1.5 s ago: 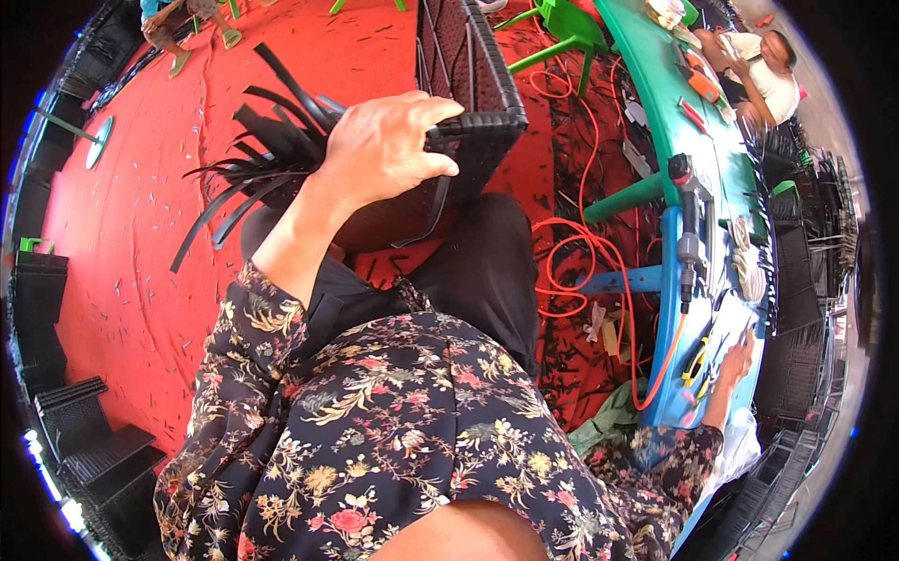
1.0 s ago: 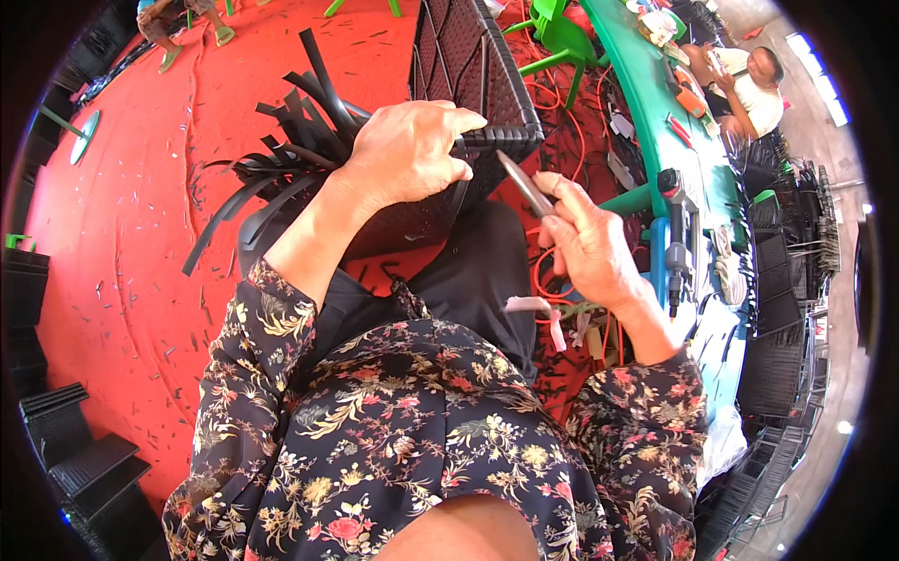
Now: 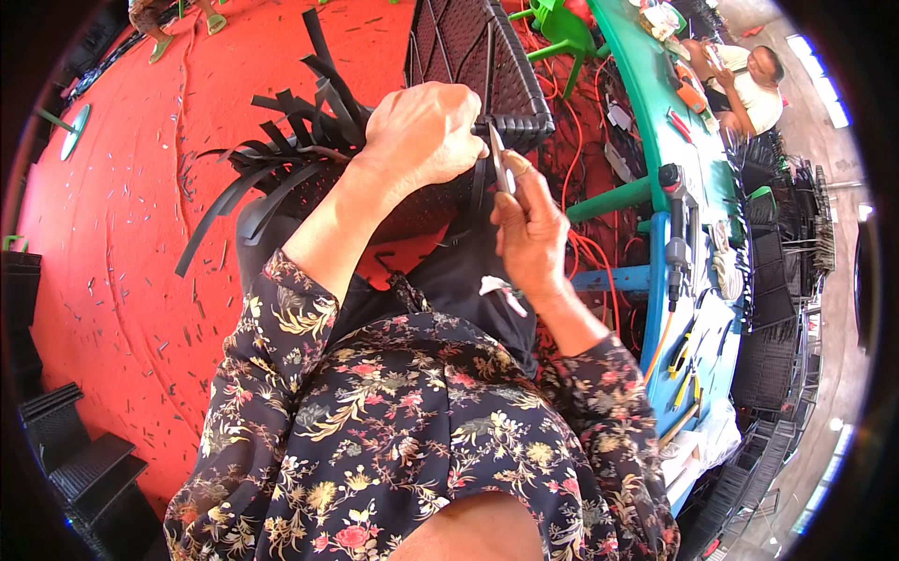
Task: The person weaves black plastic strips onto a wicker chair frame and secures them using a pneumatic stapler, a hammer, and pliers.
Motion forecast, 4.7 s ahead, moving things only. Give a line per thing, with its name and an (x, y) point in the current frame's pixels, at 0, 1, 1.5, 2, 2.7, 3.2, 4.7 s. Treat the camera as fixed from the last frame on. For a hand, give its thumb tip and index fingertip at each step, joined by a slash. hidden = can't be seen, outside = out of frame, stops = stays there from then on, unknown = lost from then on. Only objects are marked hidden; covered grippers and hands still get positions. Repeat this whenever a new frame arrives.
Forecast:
metal weaving tool with pink tag: (506, 187) (522, 181) (524, 179) (500, 179) (494, 180) (576, 179) (685, 319)
left hand: (475, 146)/(463, 112) (470, 120)/(460, 122) (476, 120)/(460, 118) (466, 119)/(452, 115) (449, 121)/(438, 114) (465, 124)/(448, 115) (414, 96)/(419, 83)
right hand: (501, 200)/(505, 159) (517, 179)/(508, 139) (517, 178)/(509, 133) (485, 184)/(493, 144) (481, 177)/(476, 137) (553, 172)/(556, 151) (677, 375)/(700, 375)

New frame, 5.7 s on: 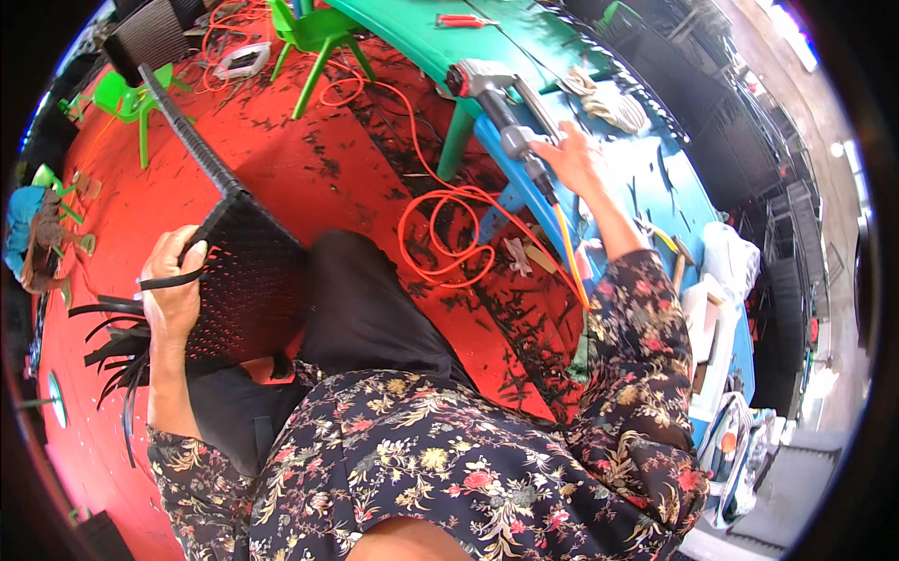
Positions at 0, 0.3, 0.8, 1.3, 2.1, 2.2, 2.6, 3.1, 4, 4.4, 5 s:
black wicker chair frame: (232, 266) (217, 249) (206, 233) (217, 254) (200, 261) (199, 263) (197, 266) (208, 265) (214, 256) (230, 254) (230, 251)
gray pneumatic stapler: (508, 115) (506, 103) (513, 96) (324, 197) (294, 278) (292, 276) (287, 272) (294, 273) (319, 243) (518, 141) (554, 123)
left hand: (197, 244)/(195, 230) (212, 248)/(203, 221) (241, 206)/(237, 216) (221, 209)/(216, 200) (196, 216)/(196, 213) (196, 216)/(193, 215) (192, 217)/(189, 218) (192, 251)/(181, 245) (207, 237)/(190, 231) (198, 219)/(197, 197) (188, 219)/(181, 219)
right hand: (531, 147)/(561, 126) (483, 115)/(513, 85) (511, 111)/(529, 73) (349, 242)/(353, 225) (329, 323)/(296, 259) (324, 322)/(295, 258) (315, 323)/(291, 257) (319, 327)/(302, 253) (340, 299)/(338, 262) (507, 160)/(526, 114) (553, 115)/(579, 100)

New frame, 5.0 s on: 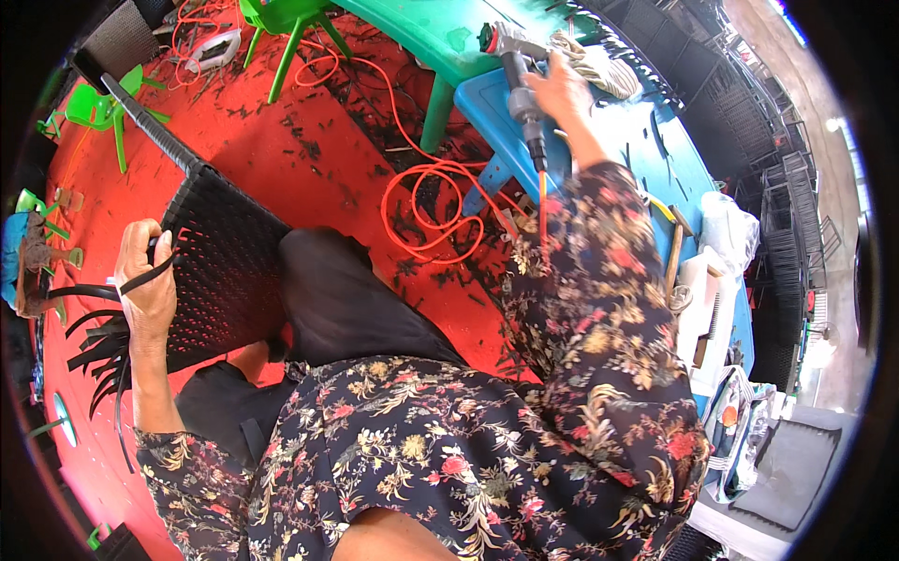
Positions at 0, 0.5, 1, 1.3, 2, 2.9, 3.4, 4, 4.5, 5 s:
black wicker chair frame: (204, 252) (199, 267) (191, 279) (193, 266) (184, 268) (183, 263) (199, 250) (212, 254) (203, 266) (203, 260)
gray pneumatic stapler: (523, 84) (504, 83) stops
yellow-handled cutting pliers: (655, 205) (655, 205) (642, 143) (197, 226) (151, 246) (356, 128) (521, 307) (521, 307) (521, 307) hidden
left hand: (161, 229)/(155, 231) (157, 245)/(151, 239) (180, 259)/(174, 244) (170, 261)/(173, 232) (174, 265)/(174, 243) (175, 262)/(161, 245) (194, 242)/(187, 231) (210, 242)/(192, 234) (200, 244)/(192, 244) (217, 242)/(200, 246)
right hand: (525, 75)/(554, 59) (639, 221)/(667, 189) (646, 141)/(646, 131) (339, 175)/(298, 116) (259, 169)/(209, 155) (458, 134)/(465, 77) (646, 173)/(674, 165) (232, 267)/(201, 260) (225, 270)/(231, 273) (188, 224)/(217, 245)

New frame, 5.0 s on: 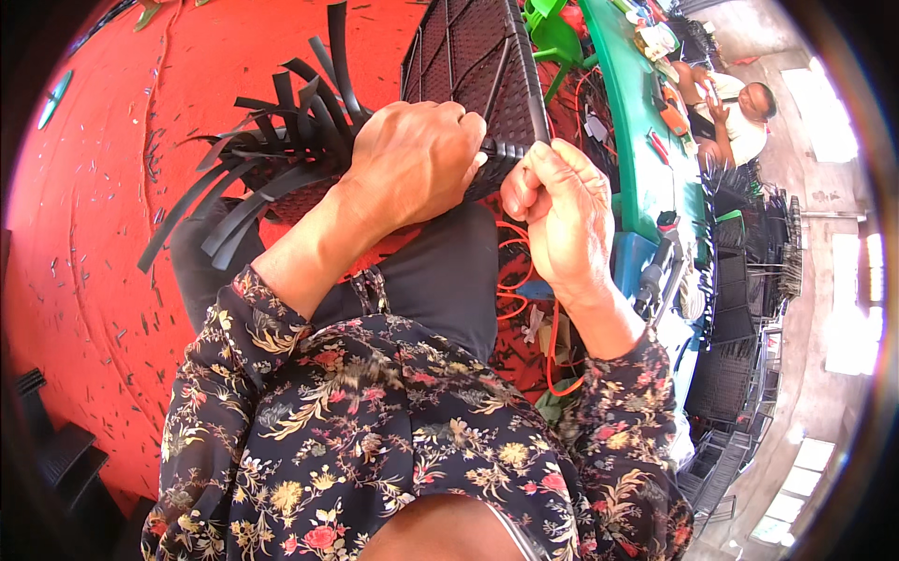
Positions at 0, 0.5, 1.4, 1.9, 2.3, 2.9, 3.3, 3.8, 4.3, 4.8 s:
black wicker chair frame: (442, 147) (432, 161) (454, 189) (456, 201) (455, 208) (447, 224) (447, 228) (450, 231) (446, 223) (451, 162)
left hand: (472, 156)/(461, 140) (484, 176)/(463, 152) (451, 217)/(450, 189) (457, 229)/(455, 192) (446, 238)/(447, 201) (462, 267)/(445, 217) (464, 266)/(446, 216) (468, 267)/(450, 218) (447, 251)/(452, 204) (446, 186)/(446, 162)
right hand: (539, 144)/(533, 185) (492, 84)/(515, 125) (526, 109)/(490, 91) (500, 147)/(483, 123) (498, 151)/(479, 134) (496, 164)/(478, 147) (501, 167)/(477, 147) (499, 190)/(469, 171) (497, 188)/(466, 171) (505, 178)/(506, 133)

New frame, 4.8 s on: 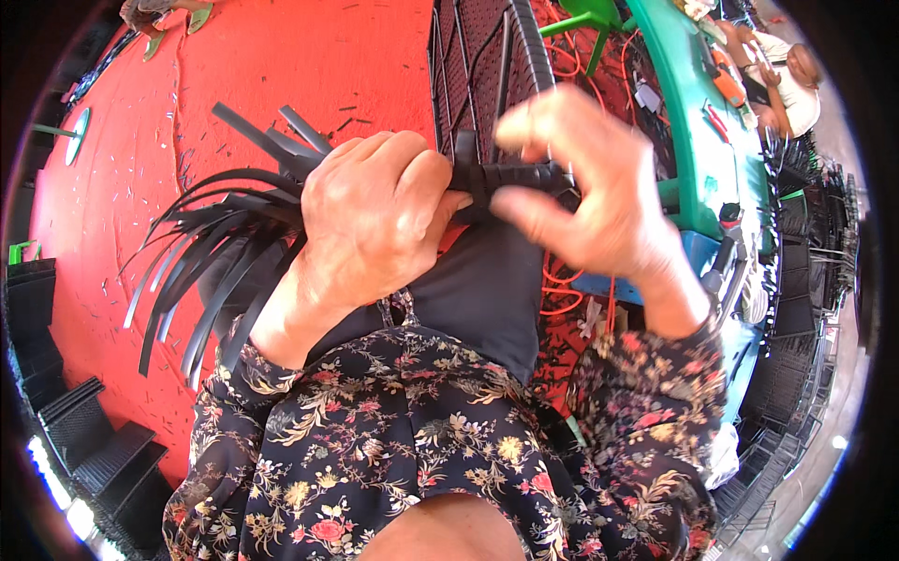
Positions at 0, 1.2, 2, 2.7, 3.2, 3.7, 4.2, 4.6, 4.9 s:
black wicker chair frame: (442, 168) (450, 160) (443, 142) (446, 150) (440, 146) (436, 147) (433, 150) stops
left hand: (443, 193)/(433, 173) (461, 151)/(481, 125) (472, 119)/(494, 101) (477, 128)/(506, 112) (473, 133)/(494, 112) (470, 128)/(490, 107) (476, 125)/(486, 108) (467, 132)/(475, 120) (470, 128)/(484, 115)
right hand: (502, 185)/(494, 136) (482, 195)/(502, 219) (520, 148)/(543, 98) (520, 140)/(549, 129) (514, 126)/(537, 99) (520, 125)/(529, 97) (522, 130)/(536, 124) (500, 138)/(496, 132) (518, 157)/(514, 136)

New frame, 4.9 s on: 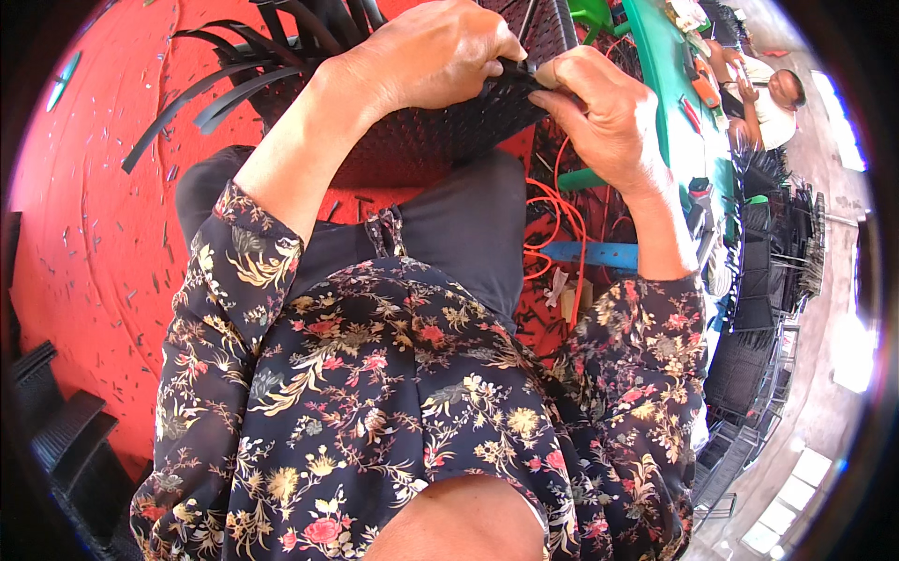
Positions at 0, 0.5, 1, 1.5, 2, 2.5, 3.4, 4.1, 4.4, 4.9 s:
black wicker chair frame: (449, 87) (451, 88) (458, 87) (475, 84) (483, 86) (476, 80) (468, 86) (465, 93) (459, 91) (433, 88)
left hand: (495, 65)/(507, 57) (496, 64)/(507, 55) (488, 67)/(498, 59) (488, 75)/(514, 60) (487, 80)/(523, 67) (484, 66)/(513, 54) (486, 70)/(505, 58) (479, 85)/(467, 68) (478, 85)/(469, 65) (457, 88)/(449, 75)
right hand: (538, 94)/(541, 71) (524, 90)/(531, 80) (544, 41)/(534, 21) (478, 80)/(475, 87) (497, 55)/(480, 43) (500, 26)/(484, 14) (500, 27)/(494, 18) (510, 42)/(520, 13) (503, 40)/(514, 11) (491, 46)/(501, 14)

